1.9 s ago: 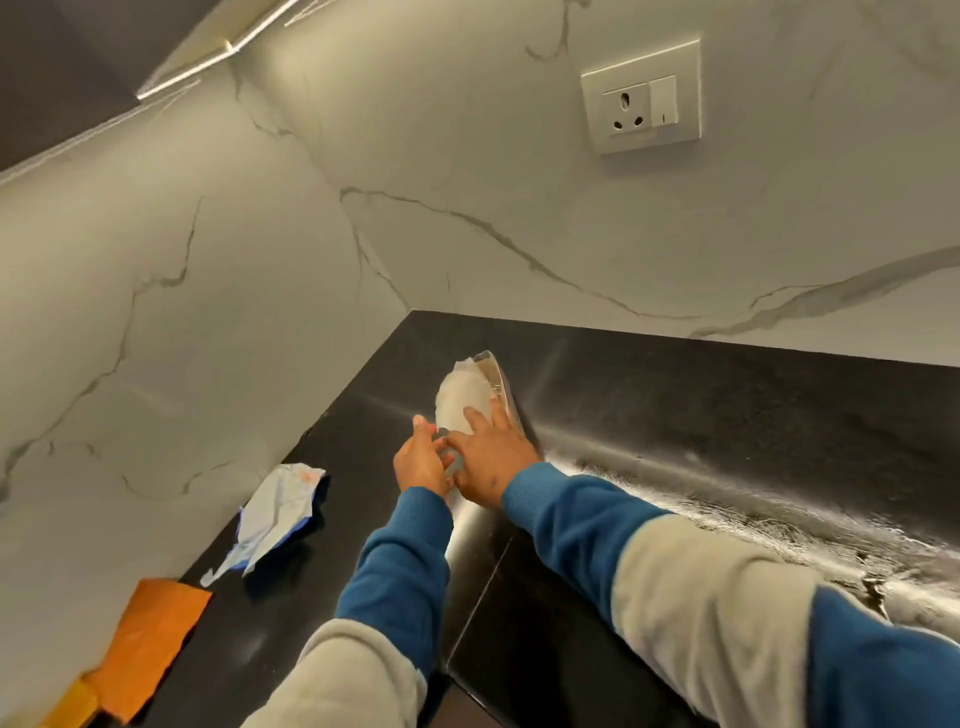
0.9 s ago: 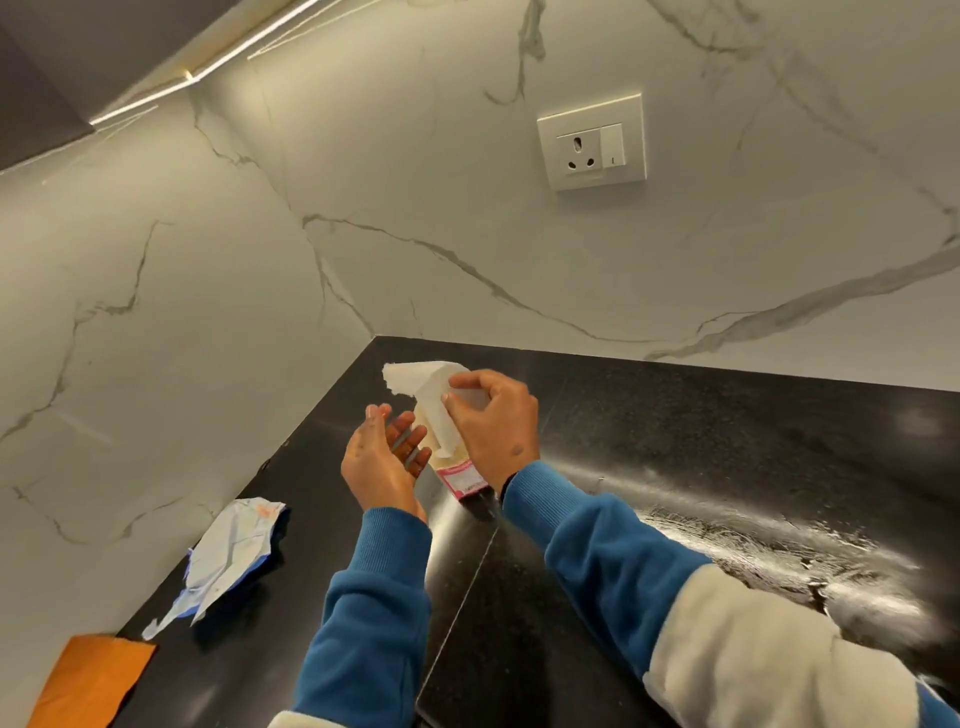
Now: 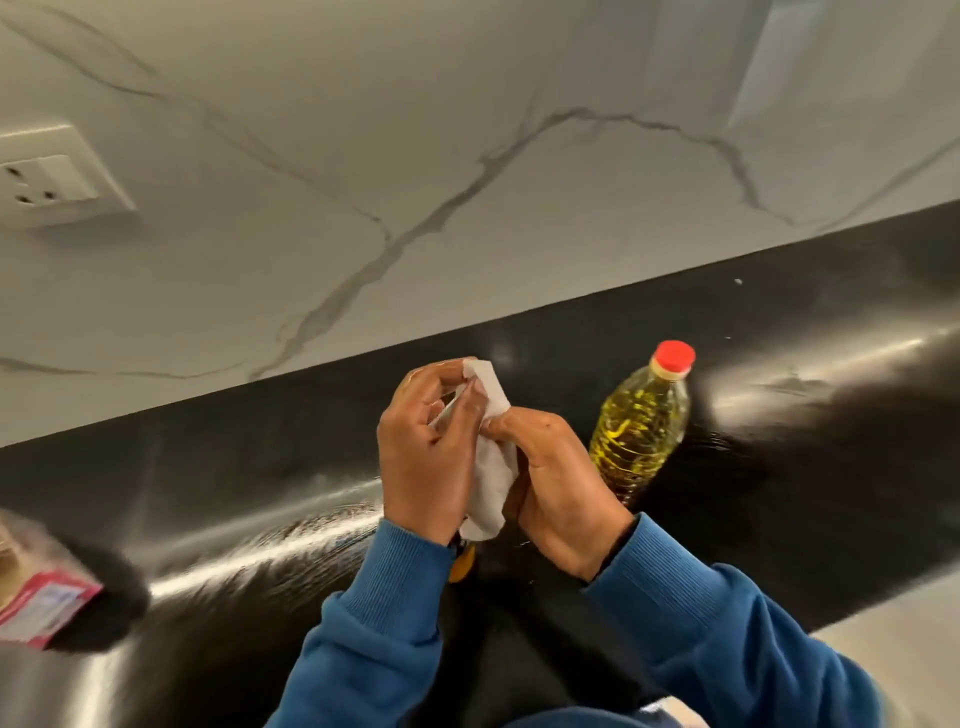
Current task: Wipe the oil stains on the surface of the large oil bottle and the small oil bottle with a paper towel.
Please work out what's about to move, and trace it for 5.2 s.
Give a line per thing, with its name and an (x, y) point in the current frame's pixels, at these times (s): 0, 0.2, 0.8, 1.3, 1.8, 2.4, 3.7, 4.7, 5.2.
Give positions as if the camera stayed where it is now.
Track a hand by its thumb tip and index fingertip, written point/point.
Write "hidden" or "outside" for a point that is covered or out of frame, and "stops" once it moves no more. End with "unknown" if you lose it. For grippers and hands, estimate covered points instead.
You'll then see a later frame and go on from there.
white paper towel: (489, 447) (572, 374) (629, 351) (620, 347) (692, 356) (662, 404) (654, 411) (640, 368) (638, 347)
large oil bottle with red cap: (641, 425) (641, 425) (660, 465) (668, 441) (675, 453) (672, 439) (676, 432) (647, 430) (654, 433)
left hand: (475, 383)/(474, 368) (564, 353)/(558, 325) (668, 383)/(648, 366) (682, 389)/(634, 376) (672, 368)/(662, 349) (670, 369)/(659, 347) (631, 359)/(712, 349) (638, 356)/(622, 337) (653, 362)/(641, 343)
right hand: (479, 421)/(458, 441) (571, 379)/(540, 385) (692, 374)/(644, 363) (665, 343)/(641, 353) (691, 426)/(673, 390) (660, 449)/(646, 455) (653, 453)/(643, 456) (663, 427)/(634, 386) (662, 402)/(630, 367)

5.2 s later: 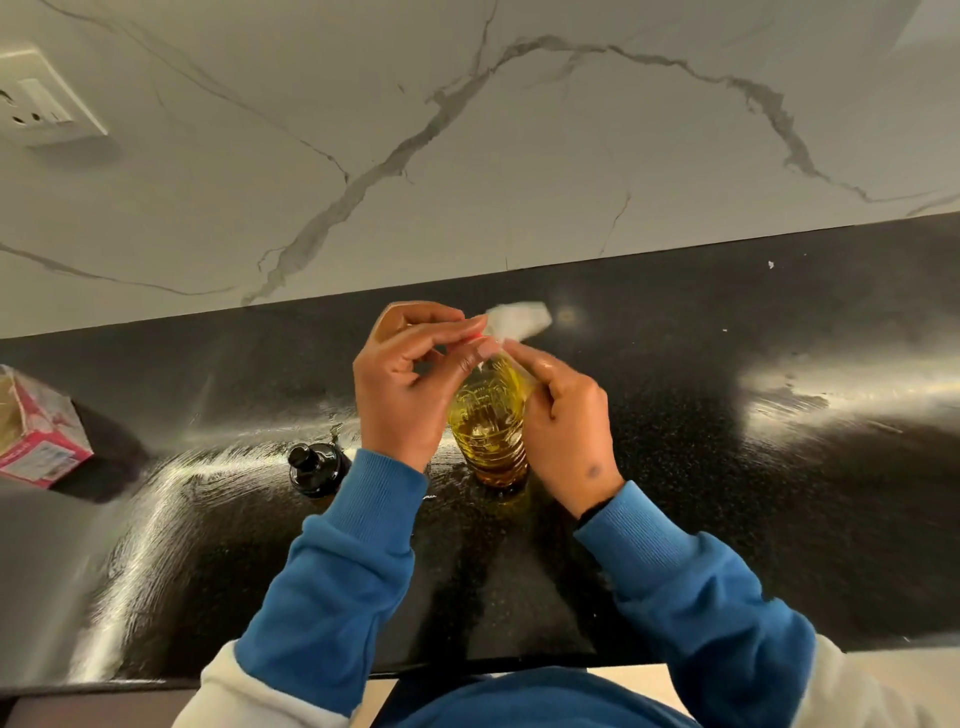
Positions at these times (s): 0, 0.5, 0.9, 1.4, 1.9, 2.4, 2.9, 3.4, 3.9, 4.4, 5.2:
white paper towel: (518, 323) (533, 398) (541, 360) (510, 358) (540, 414) (517, 327) (540, 352) (552, 411) (520, 365) (539, 354) (524, 306)
large oil bottle with red cap: (489, 416) (490, 411) (488, 414) (487, 418) (496, 413) (497, 406) (499, 407) (507, 409) (495, 415) (494, 412) (491, 408)
left hand: (488, 341)/(477, 317) (481, 343)/(478, 313) (492, 349)/(479, 323) (497, 347)/(479, 331) (512, 347)/(488, 341) (497, 344)/(487, 325) (508, 331)/(486, 329) (525, 329)/(495, 339) (516, 335)/(489, 329) (501, 330)/(480, 325) (496, 337)/(478, 333)
right hand: (534, 387)/(504, 343) (549, 444)/(533, 458) (535, 401)/(499, 358) (528, 399)/(496, 380) (550, 459)/(528, 465) (541, 375)/(509, 362) (554, 398)/(534, 413) (555, 454)/(549, 466) (548, 396)/(515, 377) (554, 404)/(530, 407) (544, 358)/(515, 348)

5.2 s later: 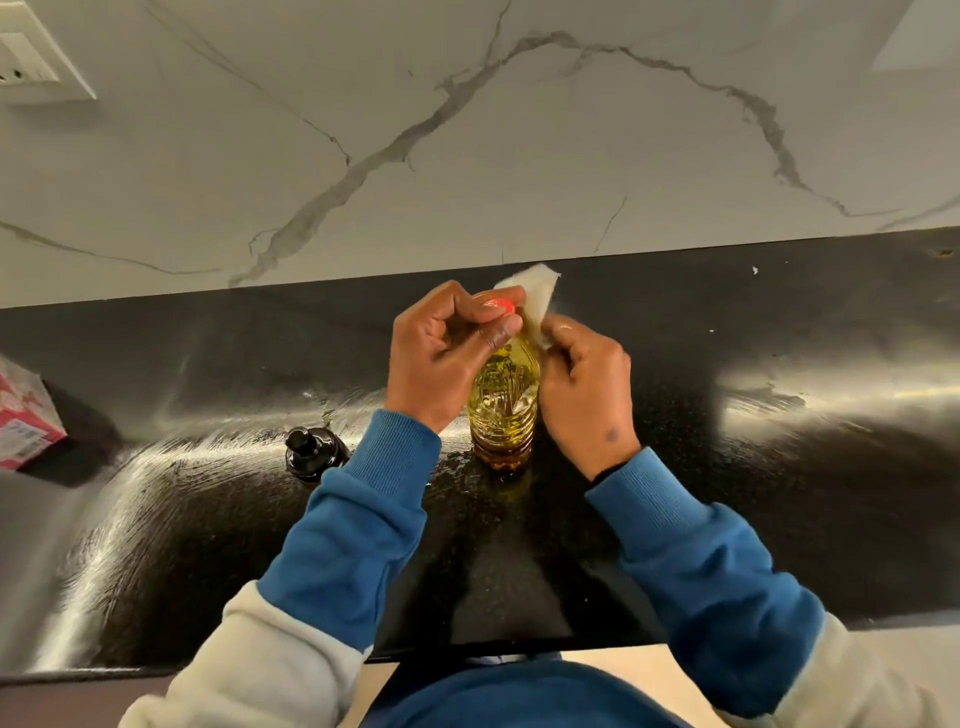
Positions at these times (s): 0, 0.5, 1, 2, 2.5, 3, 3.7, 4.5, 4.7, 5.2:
white paper towel: (534, 296) (546, 407) (553, 400) (549, 355) (551, 433) (539, 356) (538, 360) (541, 413) (558, 388) (546, 410)
large oil bottle with red cap: (502, 393) (499, 393) (498, 390) (495, 408) (488, 403) (488, 404) (491, 410) (495, 410) (495, 399) (498, 410)
left hand: (509, 324)/(493, 319) (513, 317)/(496, 320) (520, 321)/(496, 317) (520, 328)/(493, 332) (509, 339)/(496, 329) (519, 329)/(494, 329) (519, 335)/(501, 329) (531, 331)/(508, 330) (517, 338)/(500, 331) (531, 328)/(503, 335)
right hand: (552, 347)/(523, 337) (562, 435)/(548, 442) (531, 452)/(529, 462) (560, 394)/(545, 409) (545, 467)/(534, 481) (551, 407)/(525, 418) (548, 424)/(522, 434) (542, 463)/(526, 476) (565, 437)/(551, 445) (542, 465)/(526, 475)

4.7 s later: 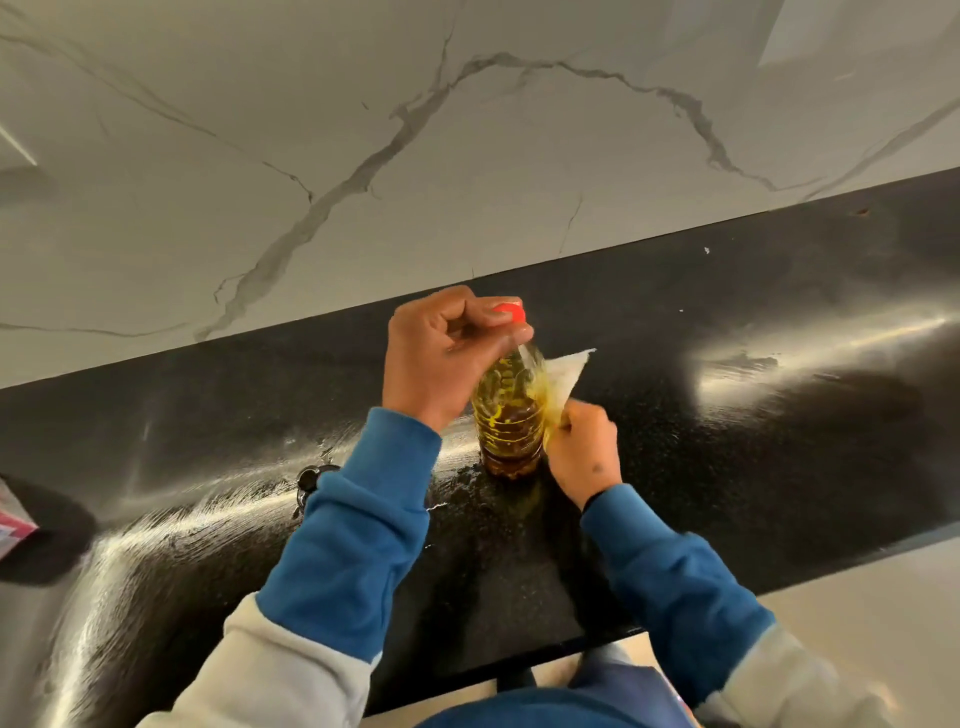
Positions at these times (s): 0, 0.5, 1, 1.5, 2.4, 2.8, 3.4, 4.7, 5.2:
white paper towel: (559, 383) (550, 408) (548, 310) (546, 354) (528, 287) (549, 372) (548, 394) (487, 465) (408, 503)
large oil bottle with red cap: (511, 399) (517, 408) (507, 401) (506, 402) (505, 399) (506, 401) (507, 400) (491, 397) (491, 397)
left hand: (522, 337)/(506, 332) (536, 324)/(509, 336) (527, 329)/(502, 326) (511, 336)/(495, 333) (511, 337)/(502, 329) (506, 334)/(493, 340) (506, 338)/(494, 342) (474, 490)/(472, 449) (405, 523)/(414, 518)
right hand: (573, 429)/(565, 439) (555, 462)/(543, 473) (560, 383)/(538, 390) (557, 383)/(550, 396) (538, 342)/(520, 354) (557, 425)/(551, 431) (552, 445)/(546, 453) (483, 483)/(461, 476) (407, 500)/(381, 493)

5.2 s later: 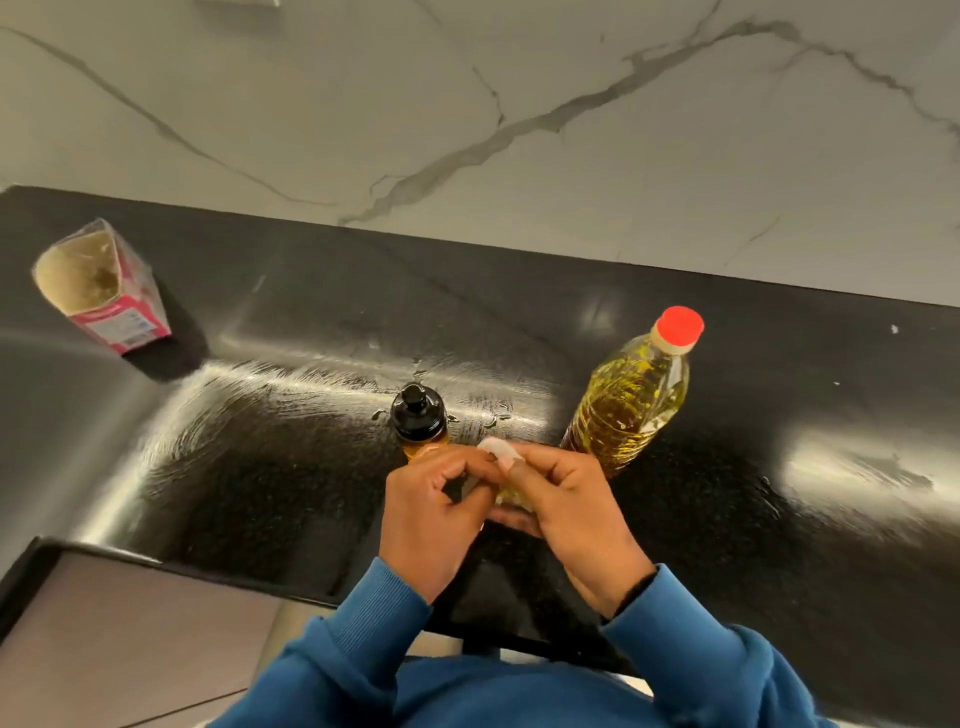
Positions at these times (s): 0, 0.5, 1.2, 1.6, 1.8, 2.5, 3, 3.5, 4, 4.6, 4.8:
white paper towel: (502, 459) (426, 380) (398, 425) (402, 394) (404, 380) (414, 451) (428, 413) (441, 426) (459, 424) (433, 363) (458, 342)
small oil bottle with black spray top: (422, 423) (409, 422) (398, 412) (393, 434) (402, 421) (400, 416) (403, 426) (400, 425) (406, 420) (409, 399) (405, 378)
left hand: (492, 476)/(503, 476) (431, 443)/(405, 376) (428, 425)/(406, 396) (444, 430)/(372, 374) (452, 437)/(377, 366) (434, 429)/(418, 371) (446, 435)/(422, 390) (444, 431)/(422, 392) (456, 442)/(413, 380) (466, 427)/(430, 378) (472, 404)/(426, 352)
right hand: (504, 457)/(482, 439) (437, 407)/(429, 415) (426, 444)/(417, 451) (379, 384)/(376, 386) (408, 355)/(394, 363) (424, 438)/(408, 441) (449, 402)/(433, 402) (432, 431)/(429, 422) (465, 418)/(456, 397) (450, 371)/(436, 342) (470, 367)/(463, 339)

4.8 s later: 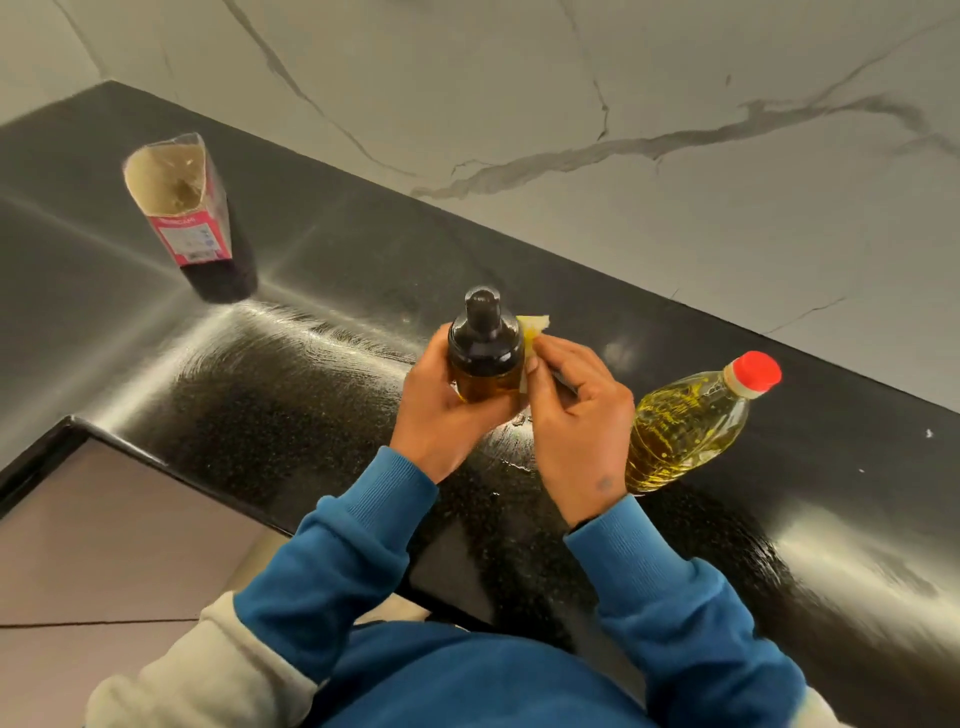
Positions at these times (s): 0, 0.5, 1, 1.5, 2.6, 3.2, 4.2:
white paper towel: (531, 333) (565, 317) (532, 314) (521, 350) (519, 315) (492, 322) (515, 320)
small oil bottle with black spray top: (486, 353) (512, 344) (520, 342) (509, 317) (523, 308) (502, 297) (509, 269)
left hand: (529, 396)/(493, 336) (543, 377)/(523, 315) (528, 308)/(520, 310) (463, 284)/(499, 295) (507, 322)/(501, 273) (436, 279)/(510, 286) (441, 254)/(509, 268)
right hand: (536, 360)/(536, 332) (565, 347)/(566, 324) (562, 332)/(559, 311) (528, 381)/(534, 356) (526, 351)/(530, 330) (510, 350)/(512, 345) (527, 346)/(535, 324)

